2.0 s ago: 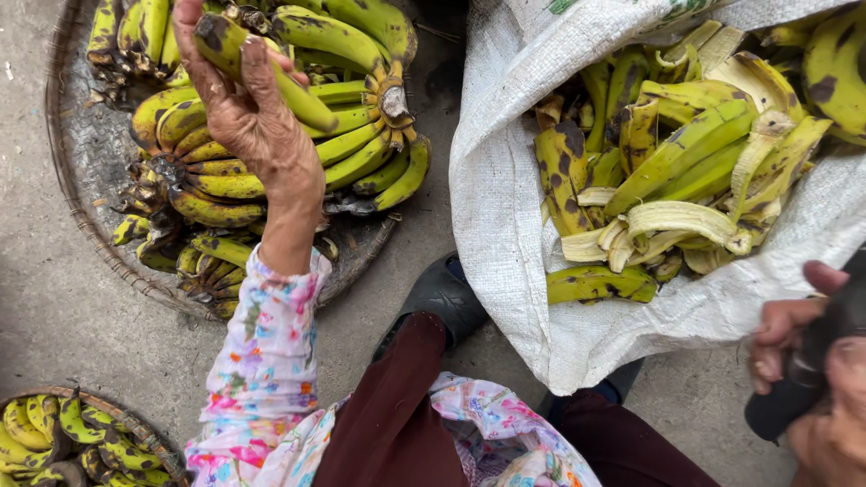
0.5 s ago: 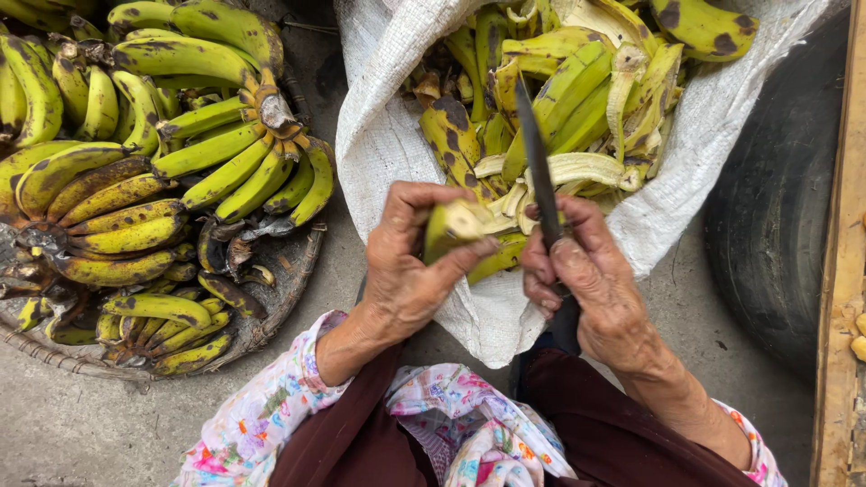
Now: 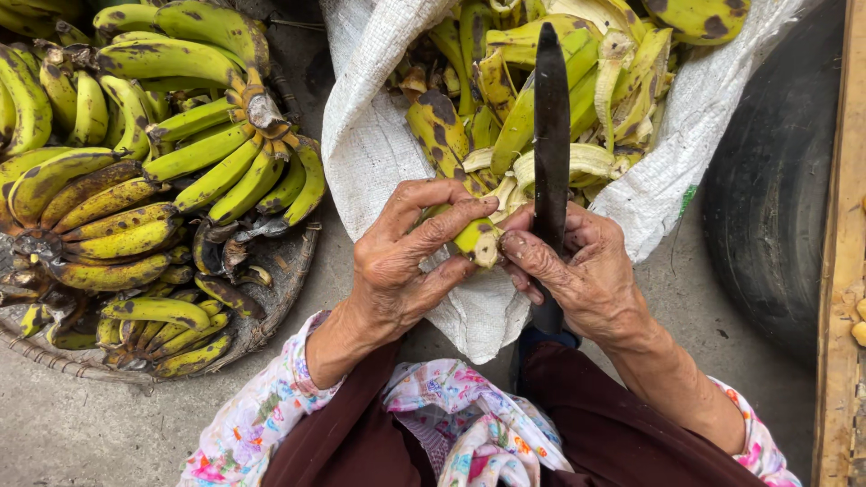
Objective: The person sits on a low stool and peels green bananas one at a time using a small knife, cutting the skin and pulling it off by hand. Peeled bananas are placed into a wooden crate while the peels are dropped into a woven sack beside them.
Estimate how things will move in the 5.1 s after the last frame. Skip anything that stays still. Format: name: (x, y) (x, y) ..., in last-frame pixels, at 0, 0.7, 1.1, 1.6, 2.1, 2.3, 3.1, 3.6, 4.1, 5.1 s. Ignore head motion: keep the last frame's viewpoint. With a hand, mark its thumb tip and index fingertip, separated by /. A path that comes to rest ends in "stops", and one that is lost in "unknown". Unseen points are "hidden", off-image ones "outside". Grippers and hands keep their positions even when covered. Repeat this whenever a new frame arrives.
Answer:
dark knife with black handle: (551, 183) (527, 183) (530, 184) (598, 151) (591, 169) (562, 188) (463, 252) (457, 243) (429, 205) (509, 198)
green banana: (474, 235) (432, 196) (477, 220) (482, 228) (389, 188) (373, 170) (387, 187) (428, 217) (446, 236) (475, 211)
left hand: (477, 266)/(484, 202) (391, 184)/(389, 135) (447, 214)/(461, 154) (479, 243)/(450, 169) (346, 161)/(363, 105) (283, 127)/(326, 89) (300, 140)/(347, 126) (358, 150)/(398, 147) (359, 165)/(419, 171) (448, 186)/(446, 164)
right hand: (514, 244)/(507, 238) (505, 269)/(515, 213) (524, 243)/(506, 216) (536, 213)/(533, 192) (590, 218)/(601, 150) (549, 263)/(530, 215) (510, 274)/(482, 244) (494, 265)/(480, 231) (492, 248)/(478, 207) (497, 249)/(505, 188)

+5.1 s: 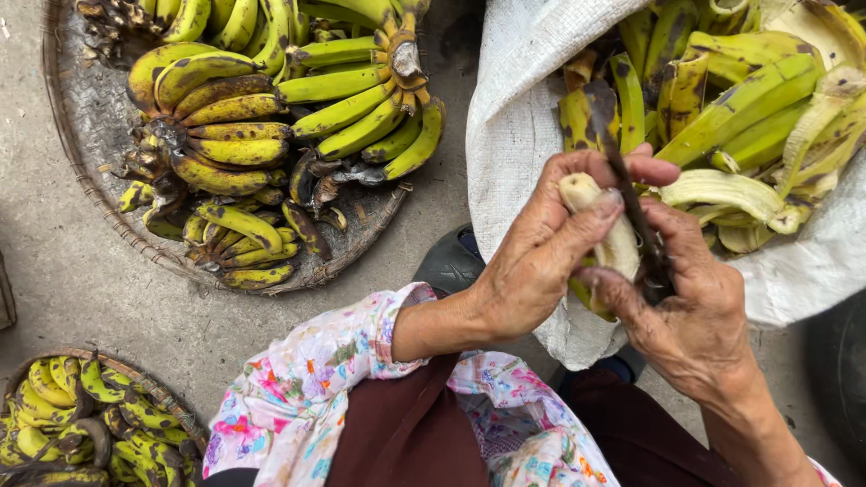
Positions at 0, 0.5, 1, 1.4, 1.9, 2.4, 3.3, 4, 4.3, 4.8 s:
dark knife with black handle: (639, 223) (660, 226) (684, 228) (703, 231) (699, 253) (632, 279) (640, 256) (702, 216) (767, 232) (617, 208)
green banana: (332, 85) (332, 85) (345, 74) (418, 76) (477, 144) (619, 241) (605, 257) (628, 248) (617, 154) (608, 199)
left hand: (599, 195)/(601, 172) (355, 60)/(322, 27) (344, 78)/(306, 48) (414, 69)/(412, 7) (465, 126)/(465, 80) (601, 265)/(609, 219) (599, 301)/(593, 226) (595, 269)/(640, 203) (528, 160)/(518, 94) (572, 203)/(557, 148)
right hand: (607, 272)/(636, 212) (825, 387)/(833, 311) (855, 371)/(829, 301) (689, 278)/(683, 240) (684, 293)/(666, 242) (639, 319)/(663, 225) (662, 288)/(636, 238) (635, 280)/(637, 245) (671, 266)/(675, 250) (605, 257)/(623, 222)

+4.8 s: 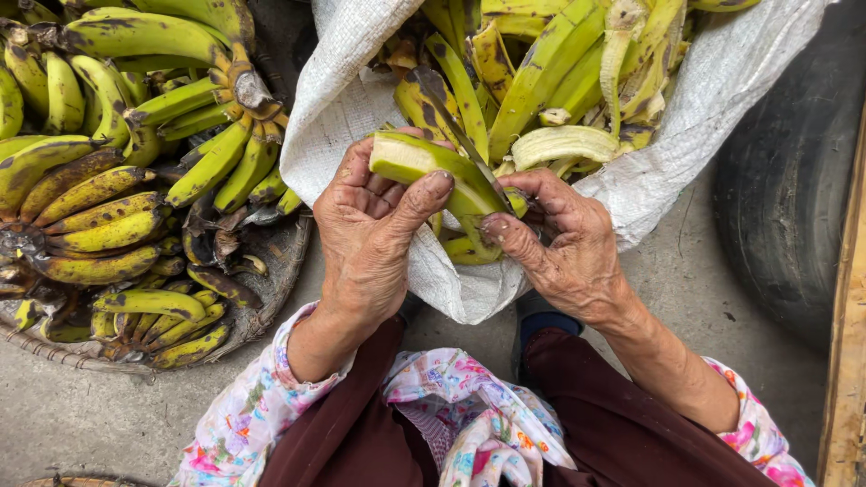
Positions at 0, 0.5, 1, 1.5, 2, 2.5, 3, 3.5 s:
dark knife with black handle: (487, 176) (528, 157) (547, 181) (624, 154) (599, 176) (474, 242) (435, 240) (434, 215)
green banana: (444, 179) (467, 197) (470, 197) (481, 220) (381, 169) (368, 158) (406, 195) (449, 233)
left hand: (436, 186)/(411, 136) (451, 199)/(436, 151) (480, 226)/(442, 150) (484, 233)/(458, 139) (305, 124)/(341, 76) (272, 110)/(314, 75) (326, 132)/(369, 114) (385, 150)/(436, 163)
right hand: (490, 226)/(499, 187) (524, 213)/(506, 194) (514, 217)/(527, 197) (536, 204)/(546, 181) (591, 228)/(602, 148) (522, 273)/(504, 237) (498, 268)/(488, 235) (490, 253)/(490, 209)

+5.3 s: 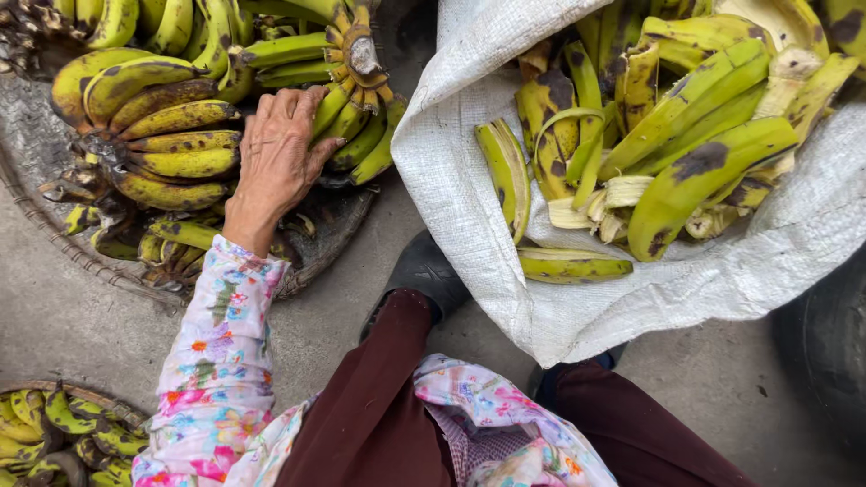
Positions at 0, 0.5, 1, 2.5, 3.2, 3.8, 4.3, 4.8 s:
dark knife with black handle: hidden (627, 270) (615, 257) (636, 218) (727, 258) (591, 195) (556, 215) (556, 215)
green banana: (325, 111) (309, 118) hidden (625, 207) (524, 217) (580, 222) (637, 214) (611, 209)
left hand: (337, 140)/(322, 86) (329, 137)/(309, 129) (318, 121)/(307, 72) (495, 179)/(523, 174) (552, 211)/(563, 156) (569, 219)/(577, 146) (555, 230)/(573, 159) (562, 243)/(562, 165)

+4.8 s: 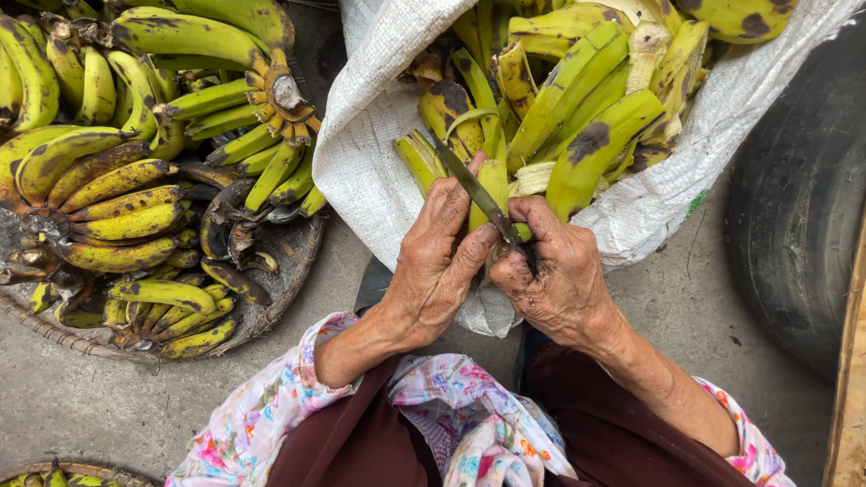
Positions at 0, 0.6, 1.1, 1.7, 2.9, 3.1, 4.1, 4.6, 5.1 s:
dark knife with black handle: (490, 207) (551, 184) (637, 153) (481, 268) (451, 251) (445, 244) (537, 247) (529, 244) (521, 241)
green banana: (489, 196) (477, 239) (464, 225) (379, 171) (447, 243) (458, 253) (499, 229) hidden hidden
green banana: (273, 174) (273, 174) (273, 174) (273, 174) (273, 174) (273, 174) (273, 174) (284, 154) (238, 171)
left hand: (492, 232)/(479, 160) (494, 229)/(489, 171) (447, 192)/(462, 146) (295, 119)/(320, 69) (382, 153)/(407, 168) (407, 165)/(430, 180) (446, 220)/(449, 159) (312, 150)/(273, 117) (200, 158)/(187, 151)
right hand: (508, 250)/(509, 212) (533, 241)/(515, 208) (582, 219)/(555, 183) (524, 294)/(502, 265) (492, 277)/(493, 244) (491, 270)/(492, 238) (502, 251)/(517, 185) unknown

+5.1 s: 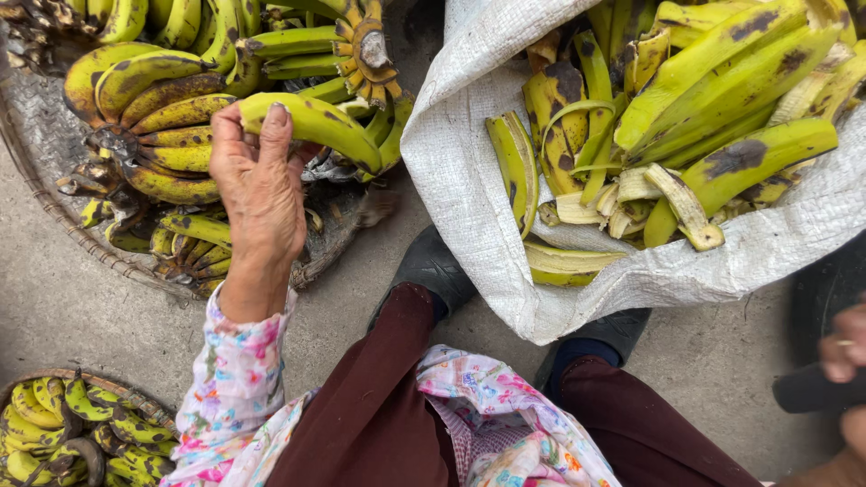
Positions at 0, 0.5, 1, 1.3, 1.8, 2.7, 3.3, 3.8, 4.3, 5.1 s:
dark knife with black handle: (613, 256) (608, 251) (639, 233) (619, 247) (621, 222) (661, 134) hidden hidden (770, 186) (577, 263)
green banana: (314, 124) (399, 176) (539, 217) (541, 231) (536, 245) (608, 180) (574, 175) (556, 191) (543, 202) (511, 163)
left hand: (280, 104)/(266, 95) (325, 210)/(292, 172) (508, 264)/(506, 194) (525, 268)/(521, 212) (565, 294)/(521, 215) (613, 199)/(632, 154) (617, 187)/(672, 139) (604, 150)/(616, 53) (534, 173)/(560, 112) (438, 89)/(474, 82)

